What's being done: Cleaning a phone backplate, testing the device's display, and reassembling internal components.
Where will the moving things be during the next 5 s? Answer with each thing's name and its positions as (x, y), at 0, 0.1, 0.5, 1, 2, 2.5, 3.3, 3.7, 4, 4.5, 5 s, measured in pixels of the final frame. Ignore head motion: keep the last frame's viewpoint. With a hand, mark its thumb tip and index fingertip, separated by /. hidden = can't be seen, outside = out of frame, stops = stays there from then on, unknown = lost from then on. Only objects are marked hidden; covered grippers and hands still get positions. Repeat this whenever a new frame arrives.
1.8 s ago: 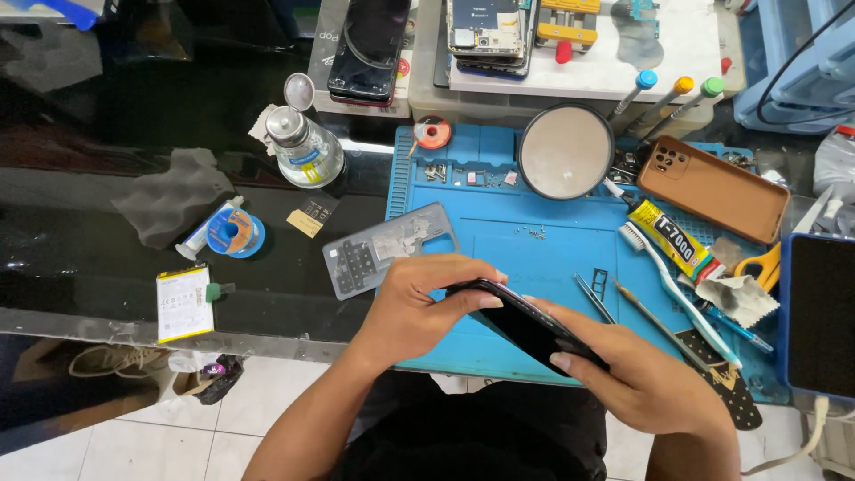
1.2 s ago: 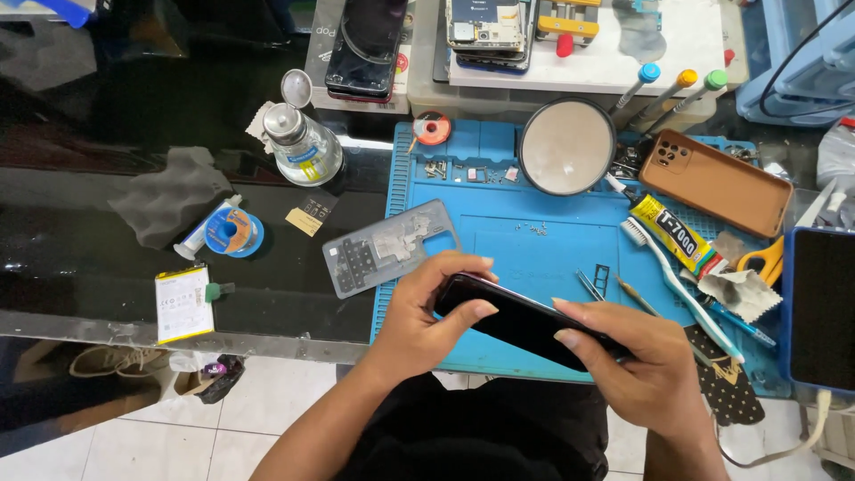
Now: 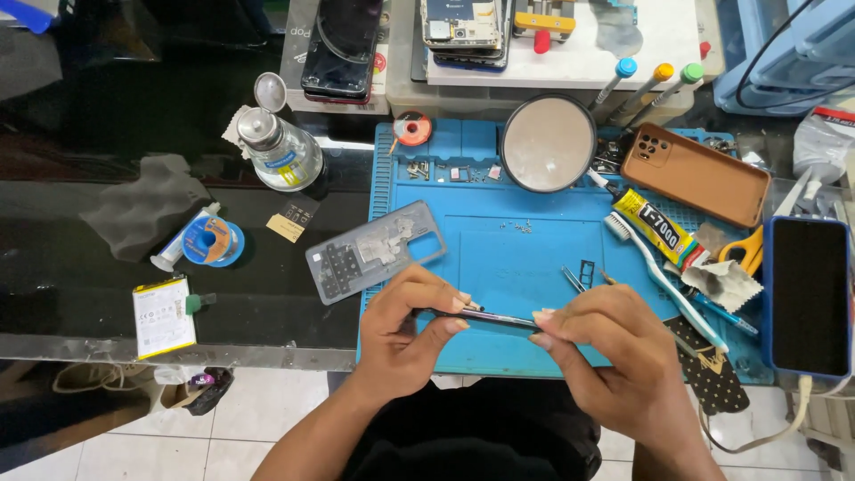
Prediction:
black smartphone without its back cover: (501, 319) (502, 318) (492, 326) (508, 325) (492, 298) (511, 314) (523, 328) (524, 336) (513, 301) (496, 302) (506, 306)
left hand: (463, 318)/(458, 305) (461, 317)/(456, 305) (469, 331)/(468, 315) (427, 303)/(426, 292) (412, 276)/(406, 267) (451, 280)/(448, 283) (523, 274)/(523, 256) (514, 306)/(516, 294) (456, 266)/(461, 263) (499, 304)/(497, 299) (464, 303)/(460, 293)
right hand: (537, 336)/(555, 334) (536, 332)/(543, 318) (516, 339)/(527, 337) (587, 349)/(610, 321) (571, 334)/(592, 311) (576, 297)/(581, 271) (554, 285)/(560, 262) (554, 315)/(561, 295) (539, 302)/(539, 275) (512, 316)/(523, 310) (541, 329)/(549, 297)

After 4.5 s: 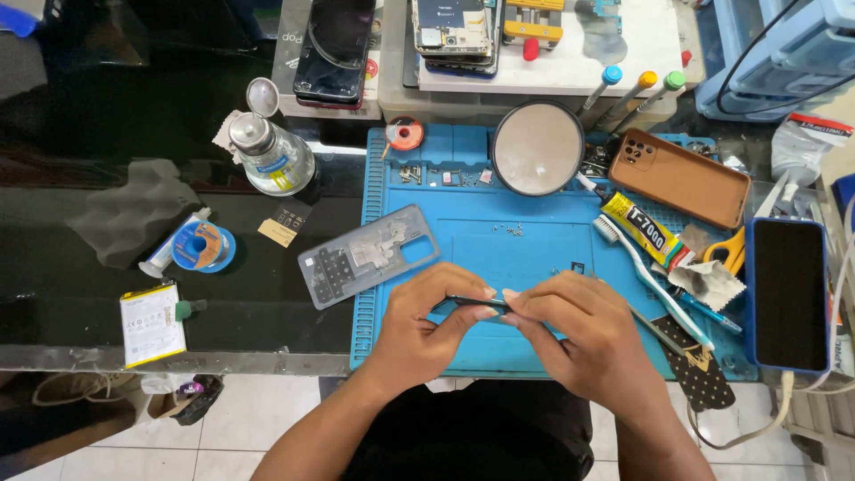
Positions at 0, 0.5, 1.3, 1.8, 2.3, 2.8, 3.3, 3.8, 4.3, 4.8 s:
black smartphone without its back cover: (488, 303) (498, 307) (508, 318) (504, 323) (497, 323) (486, 306) (492, 302) (498, 320) (515, 323) (518, 346)
left hand: (491, 305)/(489, 301) (457, 304)/(452, 295) (445, 312)/(441, 305) (434, 322)/(430, 311) (425, 301)/(419, 293) (401, 289)/(402, 278) (431, 293)/(426, 288) (473, 322)/(470, 312) (452, 300)/(463, 287) (493, 350)/(490, 327)
right hand: (504, 317)/(515, 311) (532, 329)/(540, 298) (557, 340)/(571, 302) (591, 371)/(598, 310) (579, 358)/(605, 297) (567, 328)/(596, 307) (553, 340)/(605, 301) (528, 325)/(525, 314) (563, 332)/(588, 283) (579, 337)/(581, 310)

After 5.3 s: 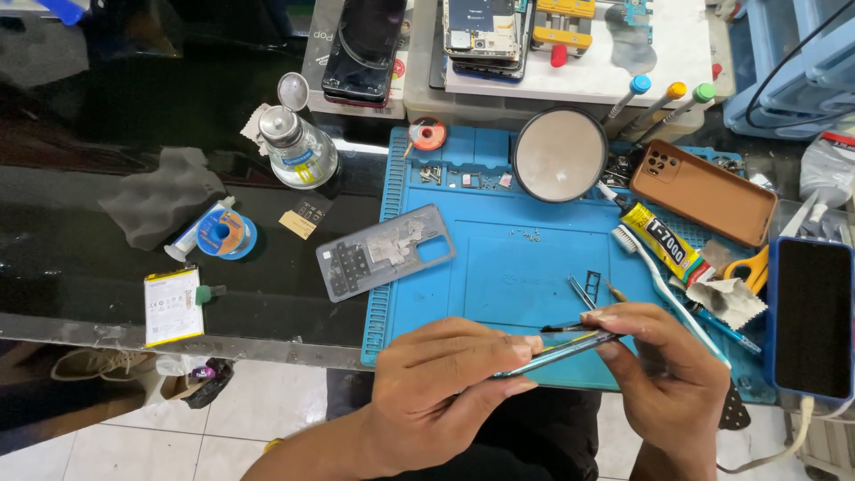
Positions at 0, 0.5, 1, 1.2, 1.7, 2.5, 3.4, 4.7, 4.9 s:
black smartphone without its back cover: (550, 354) (523, 354) (525, 359) (526, 364) (518, 345) (517, 290) (538, 316) (536, 341) (537, 348)
left hand: (530, 379)/(526, 351) (480, 357)/(458, 332) (465, 338)/(448, 317) (471, 346)/(451, 326) (462, 317)/(445, 297) (449, 267)/(447, 246) (477, 305)/(480, 279) (483, 323)/(486, 291) (484, 324)/(485, 294)
right hand: (601, 343)/(604, 323) (595, 366)/(592, 343) (590, 375)/(591, 353) (576, 382)/(575, 352) (574, 364)/(589, 310) (599, 309)/(613, 252) (585, 360)/(607, 328) (591, 395)/(619, 376) (593, 403)/(619, 376)

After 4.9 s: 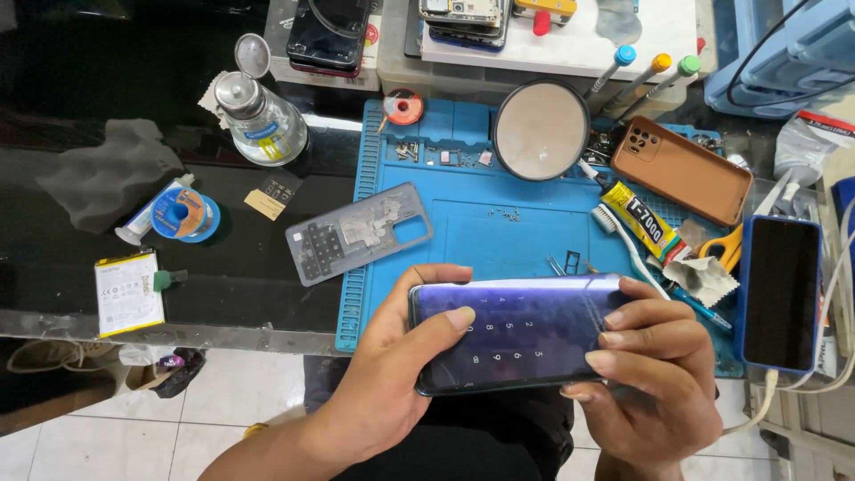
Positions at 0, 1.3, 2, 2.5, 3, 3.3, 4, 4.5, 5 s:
black smartphone without its back cover: (518, 334) (525, 346) (526, 346) (518, 340) (521, 339) (545, 260) (494, 324) (489, 329) (471, 321)
left hand: (464, 310)/(465, 279) (467, 320)/(469, 288) (463, 321)/(469, 290) (460, 318)/(462, 284) (463, 323)/(464, 286) (460, 302)/(442, 261) (500, 325)/(488, 297) (497, 329)/(493, 304) (457, 326)/(482, 281)
right hand: (575, 389)/(601, 361) (559, 401)/(574, 384) (557, 396)/(573, 388) (559, 378)/(557, 388) (563, 379)/(561, 390) (600, 378)/(684, 280) (534, 361)/(554, 331) (536, 354)/(556, 343) (532, 365)/(541, 338)

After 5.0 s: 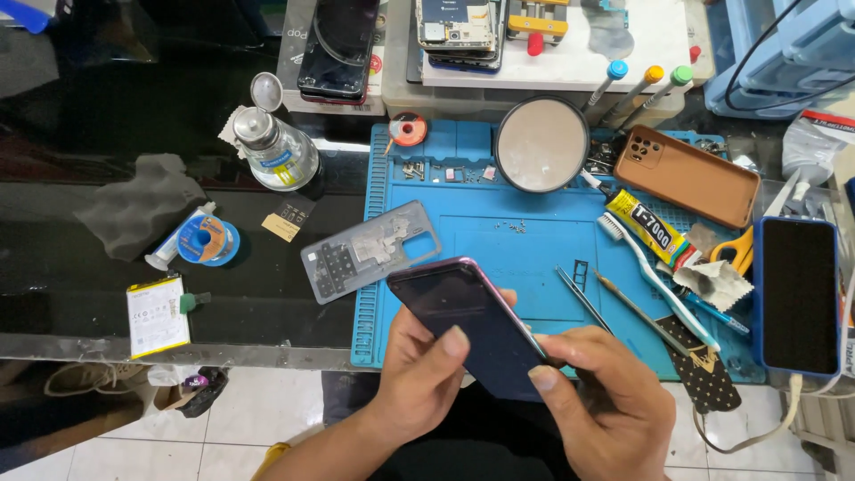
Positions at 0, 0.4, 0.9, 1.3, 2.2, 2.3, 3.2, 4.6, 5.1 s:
black smartphone without its back cover: (476, 329) (460, 328) (437, 305) (442, 315) (455, 326) (459, 335) (495, 291) (490, 316) (481, 318)
left hand: (461, 334)/(485, 290) (361, 287)/(482, 254) (331, 252)/(464, 226) (346, 261)/(479, 243) (370, 281)/(506, 263) (376, 295)/(513, 282) (449, 277)/(444, 205) (493, 328)/(469, 283) (460, 293)/(451, 242)
right hand: (538, 370)/(546, 344) (529, 368)/(524, 327) (549, 365)/(543, 324) (551, 358)/(544, 321) (556, 357)/(550, 319) (561, 355)/(555, 316) (521, 367)/(534, 316) (548, 298)/(548, 296) (570, 301)/(561, 300)

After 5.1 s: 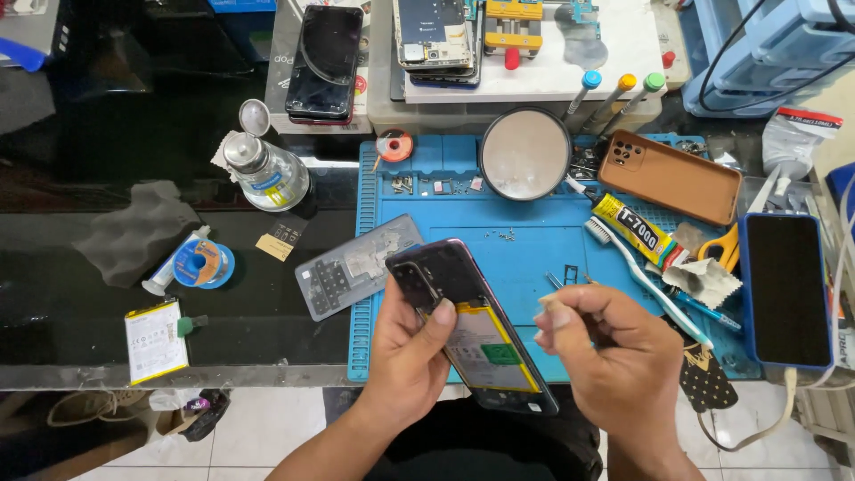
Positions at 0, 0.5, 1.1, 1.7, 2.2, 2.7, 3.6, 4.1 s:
black smartphone without its back cover: (470, 327) (450, 327) (470, 309) (482, 300) (464, 322) (467, 318) (460, 320) (458, 322)
small scrap of clear tape: (548, 302) outside hidden hidden hidden hidden hidden hidden
left hand: (448, 304)/(439, 254) (436, 294)/(429, 250) (460, 273)/(443, 234) (457, 279)/(415, 221) (412, 264)/(486, 254) (425, 285)/(444, 244) (416, 284)/(438, 250) (431, 285)/(454, 255)
right hand: (556, 306)/(547, 305) outside outside (522, 349)/(526, 315) (512, 325)/(499, 298) (506, 333)/(498, 312) (504, 323)/(488, 311) (506, 323)/(501, 317)

